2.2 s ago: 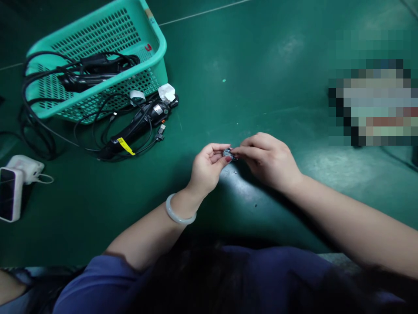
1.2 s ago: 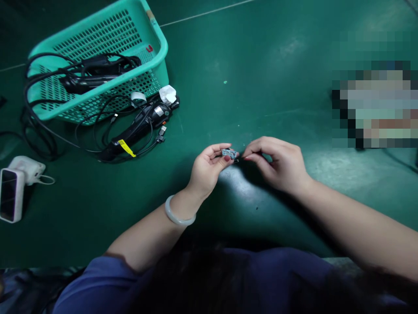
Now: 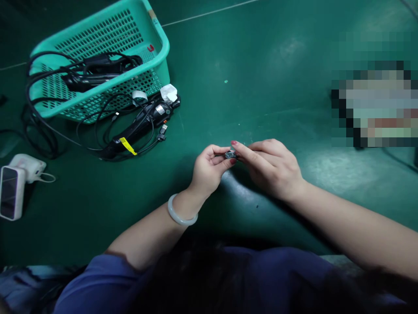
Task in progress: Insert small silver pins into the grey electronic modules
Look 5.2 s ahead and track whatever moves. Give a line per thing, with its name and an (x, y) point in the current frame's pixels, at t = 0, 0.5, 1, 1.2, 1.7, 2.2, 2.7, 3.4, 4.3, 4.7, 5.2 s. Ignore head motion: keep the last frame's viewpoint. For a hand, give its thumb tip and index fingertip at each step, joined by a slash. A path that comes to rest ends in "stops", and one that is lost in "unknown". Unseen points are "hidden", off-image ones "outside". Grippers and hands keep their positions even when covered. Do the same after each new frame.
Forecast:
grey electronic module: (231, 154) (229, 154) (230, 155) (224, 149) (225, 149) (227, 152) (229, 155) (194, 151) (146, 171) (224, 144) (218, 136)
small silver pin: (232, 161) (232, 161) (232, 161) (232, 161) (234, 161) (240, 148) (231, 154) hidden hidden hidden hidden
left hand: (239, 159)/(228, 152) (237, 158)/(227, 152) (239, 160)/(228, 152) (230, 152)/(221, 145) (230, 153)/(222, 145) (232, 155)/(224, 147) (237, 158)/(227, 149) (195, 154)/(192, 148) (147, 171)/(151, 164) (230, 142)/(232, 137) (218, 133)/(217, 129)
right hand: (247, 159)/(235, 144) (245, 159)/(239, 140) (246, 157)/(238, 138) (242, 155)/(233, 138) (236, 159)/(235, 157) (247, 145)/(245, 149) (238, 152)/(235, 154) (244, 139)/(237, 141) (247, 138)/(237, 139) (233, 167)/(226, 147) (228, 163)/(225, 155)

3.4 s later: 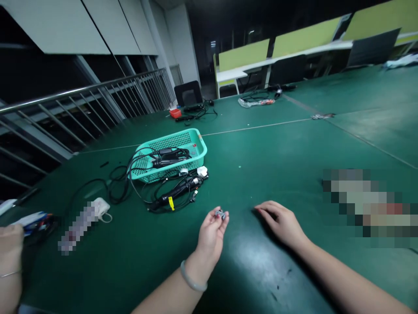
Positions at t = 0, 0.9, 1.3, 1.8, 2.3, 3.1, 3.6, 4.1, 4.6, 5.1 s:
grey electronic module: (221, 213) (183, 223) (243, 211) (238, 205) (245, 209) (253, 212) (255, 215) (256, 216) (256, 217) (239, 203)
small silver pin: hidden hidden hidden (247, 224) (252, 220) (259, 213) (259, 215) (259, 215) (259, 215) hidden
left hand: (222, 216)/(219, 210) (185, 223)/(187, 218) (248, 210)/(249, 206) (238, 202)/(238, 199) (247, 206)/(245, 203) (257, 215)/(255, 206) (261, 222)/(258, 208) (258, 221)/(258, 207) (259, 221)/(259, 208) (245, 207)/(239, 201)
right hand: (259, 210)/(254, 211) (261, 209)/(253, 209) (252, 233)/(245, 214) (248, 229)/(245, 222) (254, 221)/(252, 221) (261, 213)/(258, 215) (261, 212)/(259, 216) (260, 214)/(259, 217) (260, 214)/(259, 217) (255, 217)/(253, 217)

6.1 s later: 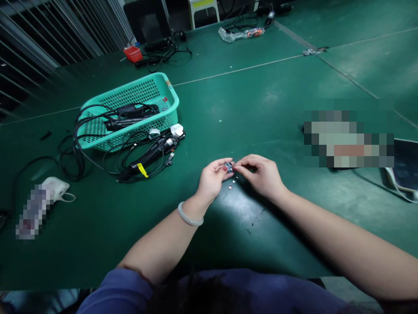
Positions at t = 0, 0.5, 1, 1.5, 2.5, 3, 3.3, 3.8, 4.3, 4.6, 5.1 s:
grey electronic module: (229, 167) (233, 170) (219, 159) (223, 162) (235, 174) (232, 169) (221, 162) (227, 163) (230, 166) (231, 167) (224, 162)
small silver pin: (234, 181) (234, 181) (234, 181) (229, 180) (235, 171) hidden hidden hidden hidden hidden hidden
left hand: (229, 166)/(232, 160) (233, 168)/(234, 163) (218, 162)/(216, 155) (222, 163)/(221, 157) (234, 170)/(237, 162) (230, 168)/(232, 159) (221, 162)/(220, 153) (229, 167)/(225, 155) (234, 169)/(230, 157) (233, 169)/(230, 157) (224, 164)/(224, 155)
right hand: (235, 166)/(235, 168) (239, 163)/(235, 166) (230, 186)/(229, 184) (233, 180)/(232, 185) (241, 168)/(234, 170) (246, 163)/(235, 160) (233, 174)/(231, 171) (235, 168)/(236, 168) (236, 171)/(236, 170) (235, 173)/(236, 172) (233, 185)/(235, 178)

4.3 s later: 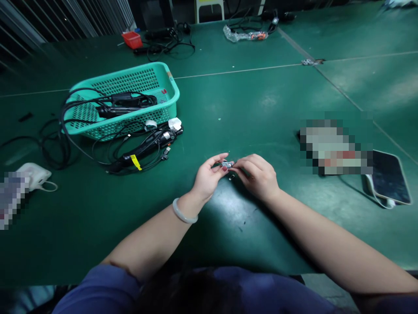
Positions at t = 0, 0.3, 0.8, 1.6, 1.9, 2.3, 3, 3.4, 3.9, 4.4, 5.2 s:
grey electronic module: (227, 164) (228, 165) (221, 160) (223, 161) (227, 165) (227, 165) (180, 180) (175, 189) (195, 175) (217, 163) (225, 168)
small silver pin: (230, 180) (230, 180) (230, 180) (236, 168) (232, 165) (230, 166) hidden hidden hidden hidden hidden
small silver pin: hidden hidden hidden hidden hidden hidden hidden hidden hidden (228, 176) (230, 165)
left hand: (231, 167)/(227, 155) (230, 168)/(227, 155) (221, 162)/(221, 152) (227, 166)/(223, 154) (232, 170)/(229, 157) (233, 169)/(229, 156) (180, 179)/(179, 171) (178, 189)/(182, 183) (194, 176)/(199, 169) (217, 162)/(220, 155) (230, 175)/(228, 158)
right hand: (232, 169)/(232, 169) (232, 171)/(233, 170) (228, 183)/(230, 176) (244, 165)/(240, 170) (237, 164)/(234, 169) (237, 163)/(232, 165) (238, 163)/(234, 161) (240, 164)/(234, 160) (240, 165)/(234, 161) (230, 175)/(224, 169) (231, 167)/(228, 165)

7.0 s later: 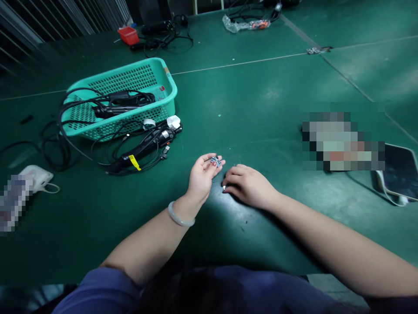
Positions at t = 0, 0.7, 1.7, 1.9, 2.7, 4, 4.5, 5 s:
grey electronic module: (216, 161) (229, 171) (220, 163) (221, 163) (230, 171) (219, 163) (225, 168) (227, 169)
small silver pin: hidden hidden hidden hidden hidden (226, 181) (232, 171) (233, 170)
small silver pin: hidden hidden (230, 175) (230, 176) (236, 169) hidden hidden hidden
small silver pin: (224, 188) (231, 168) hidden hidden hidden hidden hidden hidden
left hand: (216, 162)/(215, 156) (237, 176)/(227, 166) (225, 165)/(216, 161) (225, 164)/(216, 161) (236, 171)/(228, 165) (222, 164)/(217, 159) (232, 172)/(222, 165) (235, 174)/(225, 166)
right hand: (224, 188)/(223, 187) (232, 167)/(230, 166) (232, 175)/(231, 176) (231, 177)/(234, 177) (242, 170)/(236, 171) (228, 184)/(226, 181) (234, 171)/(235, 171) (235, 170)/(234, 169)

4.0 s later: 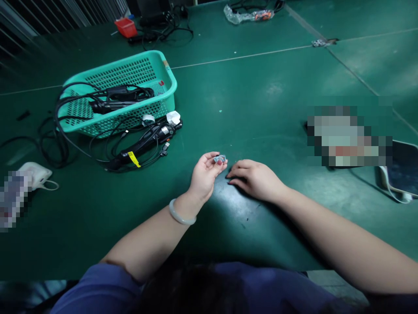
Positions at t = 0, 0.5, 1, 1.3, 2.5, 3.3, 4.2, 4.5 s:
grey electronic module: (220, 160) (226, 164) (228, 166) (225, 163) (223, 161) (222, 161) (227, 167) (226, 166)
small silver pin: hidden hidden hidden (234, 171) (240, 170) (240, 161) (230, 167) (228, 166)
small silver pin: (227, 178) (233, 168) (234, 167) hidden hidden hidden hidden hidden
left hand: (223, 161)/(218, 155) (233, 169)/(223, 162) (236, 171)/(226, 163) (231, 165)/(221, 160) (228, 163)/(219, 157) (228, 164)/(219, 158) (235, 172)/(226, 163) (236, 171)/(225, 162)
right hand: (229, 181)/(227, 179) (236, 168)/(236, 168) (237, 167)/(235, 166) (239, 165)/(234, 162) (239, 170)/(239, 166) (244, 157)/(244, 162) (235, 164)/(233, 167) (234, 164)/(231, 166)

